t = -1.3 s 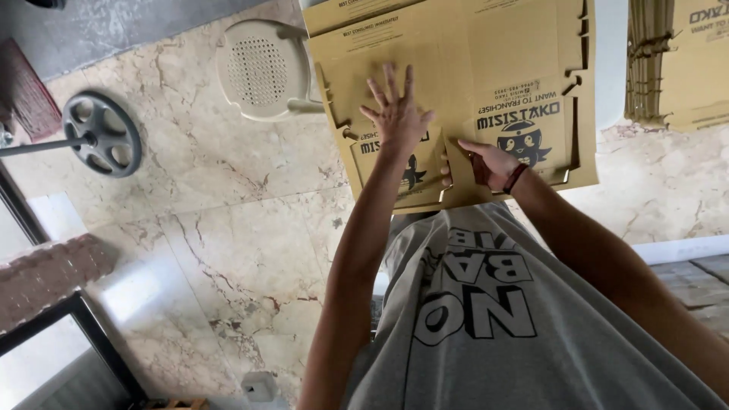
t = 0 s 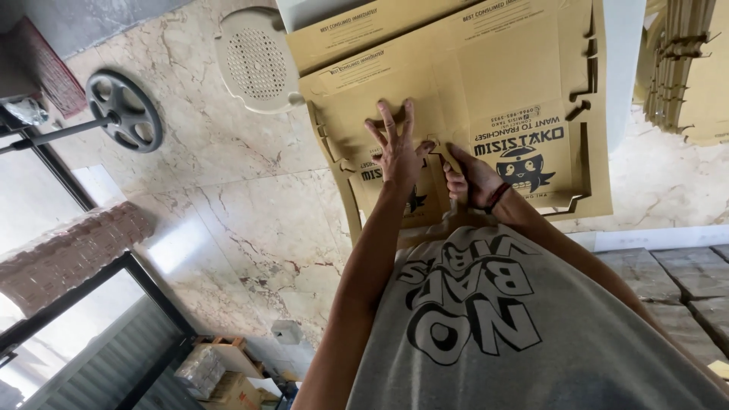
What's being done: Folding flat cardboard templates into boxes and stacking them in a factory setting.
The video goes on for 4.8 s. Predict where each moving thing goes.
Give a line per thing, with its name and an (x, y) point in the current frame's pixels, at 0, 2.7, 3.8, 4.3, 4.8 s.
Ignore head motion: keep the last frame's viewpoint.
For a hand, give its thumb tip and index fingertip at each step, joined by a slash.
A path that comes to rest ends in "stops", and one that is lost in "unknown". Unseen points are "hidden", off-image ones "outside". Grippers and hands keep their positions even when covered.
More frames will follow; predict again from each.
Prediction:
printed die-cut cardboard sheets: (447, 120) (442, 121) (437, 105) stops
left hand: (429, 145)/(407, 100) (448, 155)/(446, 161) (444, 129)/(455, 134) (441, 133)/(458, 166) (436, 129)/(450, 143)
right hand: (453, 143)/(444, 167) outside (449, 124)/(478, 143) stops

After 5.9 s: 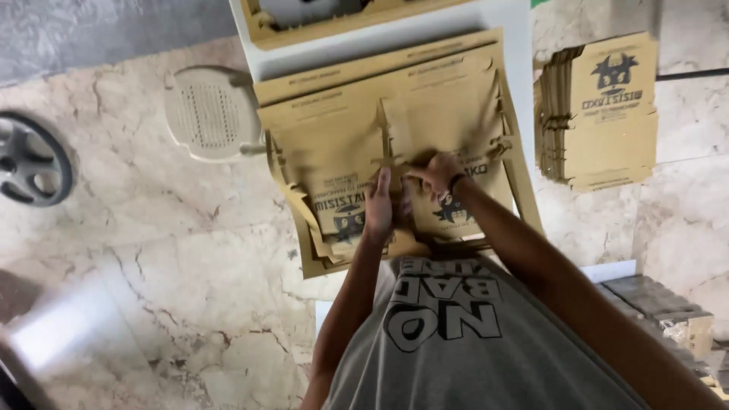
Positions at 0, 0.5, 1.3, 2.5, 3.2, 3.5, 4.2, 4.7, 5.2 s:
printed die-cut cardboard sheets: (393, 157) (407, 163) (403, 170) (393, 163) (423, 201) (478, 205) (396, 207) (389, 184) (388, 171)
left hand: (393, 163)/(390, 181) (425, 158)/(422, 208) (344, 230)/(336, 223) (364, 123)/(356, 89) (409, 155)/(414, 135) (409, 212)/(402, 157) (403, 280)/(392, 280) (330, 267)/(306, 247) (300, 253)/(291, 241)
right hand: (404, 170)/(428, 192) (407, 149)/(409, 148) (510, 200)/(529, 186) (467, 253)/(457, 260) (433, 261)/(438, 256) (500, 253)/(505, 241) (395, 149)/(400, 124) (488, 187)/(515, 171) (495, 227)/(497, 223)

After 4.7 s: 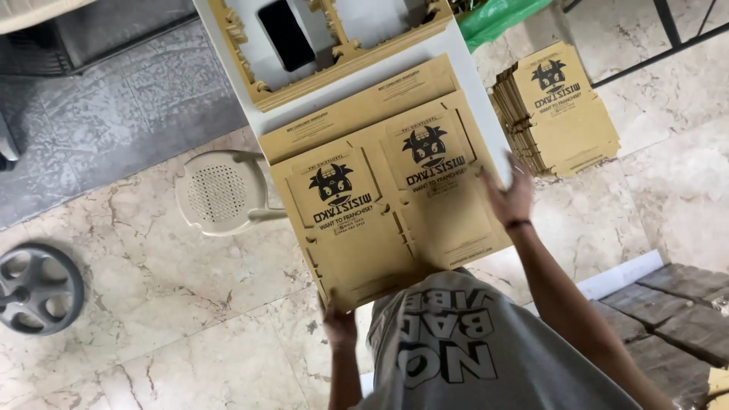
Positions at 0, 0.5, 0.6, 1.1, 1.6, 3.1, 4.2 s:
printed die-cut cardboard sheets: (390, 199) (387, 193) (383, 193) (389, 187) (387, 186) (390, 182) (397, 190)
left hand: (353, 300)/(326, 286) (320, 292)/(310, 283) (322, 288)/(303, 280) (498, 205)/(469, 167) (489, 210)/(465, 167) (480, 224)/(471, 178) (435, 241)/(468, 229)
right hand: (477, 174)/(496, 156) (498, 220)/(499, 219) (497, 223)/(497, 216) (500, 222)/(503, 223) (497, 220)/(502, 223) (497, 218)/(508, 230) (458, 244)/(457, 261)

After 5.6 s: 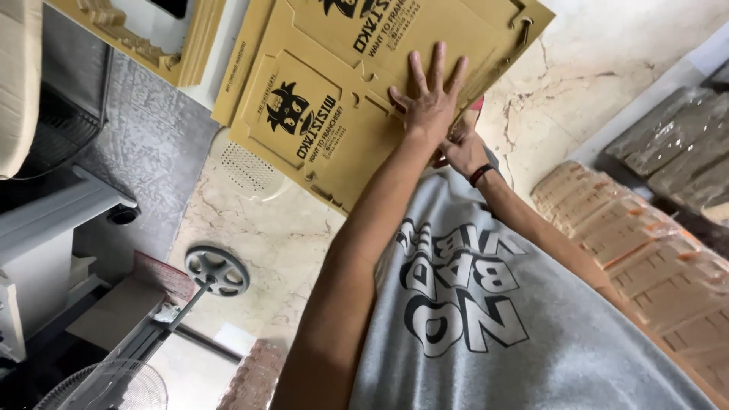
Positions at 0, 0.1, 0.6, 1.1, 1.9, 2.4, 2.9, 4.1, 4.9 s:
printed die-cut cardboard sheets: (382, 85) (377, 81) (386, 84) (386, 76) (369, 68) (372, 55) (362, 70) (357, 62) (349, 63)
left hand: (427, 101)/(464, 56) (425, 102)/(464, 53) (430, 103)/(471, 61) (437, 106)/(474, 55) (472, 94)/(465, 66) (539, 42)/(526, 8) (541, 40)/(513, 64) outside (528, 222)/(517, 229)
right hand: (434, 134)/(447, 133) (431, 134)/(441, 146) (448, 121)/(449, 127) (446, 120)/(445, 127) (473, 101)/(474, 114) (541, 2)/outside (505, 13)/(507, 45) outside outside

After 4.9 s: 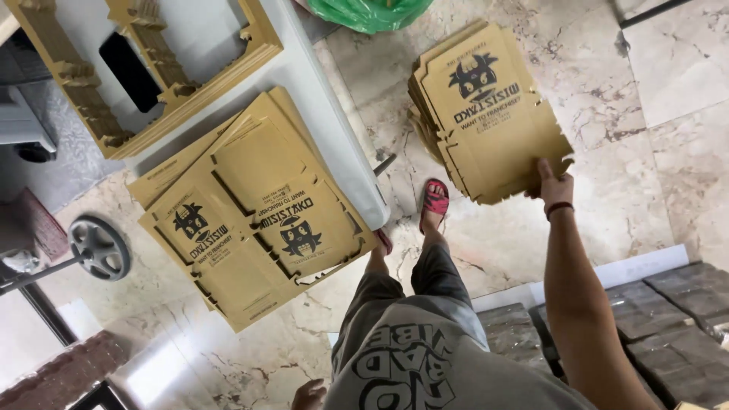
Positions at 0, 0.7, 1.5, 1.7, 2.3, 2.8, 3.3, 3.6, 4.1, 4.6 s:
printed die-cut cardboard sheets: (256, 216) (256, 216) (251, 215) (244, 218) (250, 222) (230, 241) (239, 250) (238, 248) stops
printed cardboard box blanks: (493, 114) (454, 120) (284, 277) (284, 277) (284, 277) (284, 277) hidden hidden hidden hidden
left hand: (324, 383)/(321, 380) (276, 333)/(267, 334) (209, 313)/(204, 301) (212, 314)/(205, 300) (216, 315)/(210, 303) (210, 318)/(181, 308) (272, 284)/(230, 253) (274, 284)/(227, 253) (259, 290)/(239, 259) (267, 275)/(288, 282)
right hand: (539, 156)/(539, 171) (518, 147)/(528, 185) (360, 249)/(372, 241) (355, 249)/(371, 240) (354, 253)/(377, 239) (326, 288)/(327, 283) (262, 299)/(268, 293) (265, 299)/(269, 300) (269, 300)/(281, 309) (269, 296)/(279, 294)

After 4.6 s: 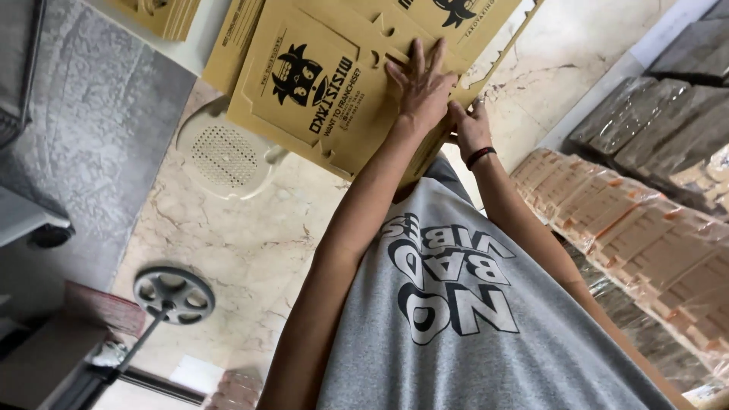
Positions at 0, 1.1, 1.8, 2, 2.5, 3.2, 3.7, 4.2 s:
printed die-cut cardboard sheets: (382, 57) (385, 49) (392, 42) (394, 43) (393, 49) (386, 83) (388, 85) (378, 89)
left hand: (428, 89)/(456, 83) (434, 87)/(459, 70) (444, 107)/(395, 76) (428, 120)/(395, 78) (428, 118)/(394, 78) (376, 165)/(426, 142) (397, 181)/(430, 145) (396, 169)/(425, 131)
right hand: (451, 102)/(457, 101) (460, 96)/(472, 89) (449, 102)/(462, 111) (443, 118)/(457, 109) (459, 104)/(466, 115) (408, 179)/(409, 192) (406, 180)/(420, 203) (399, 197)/(399, 209)

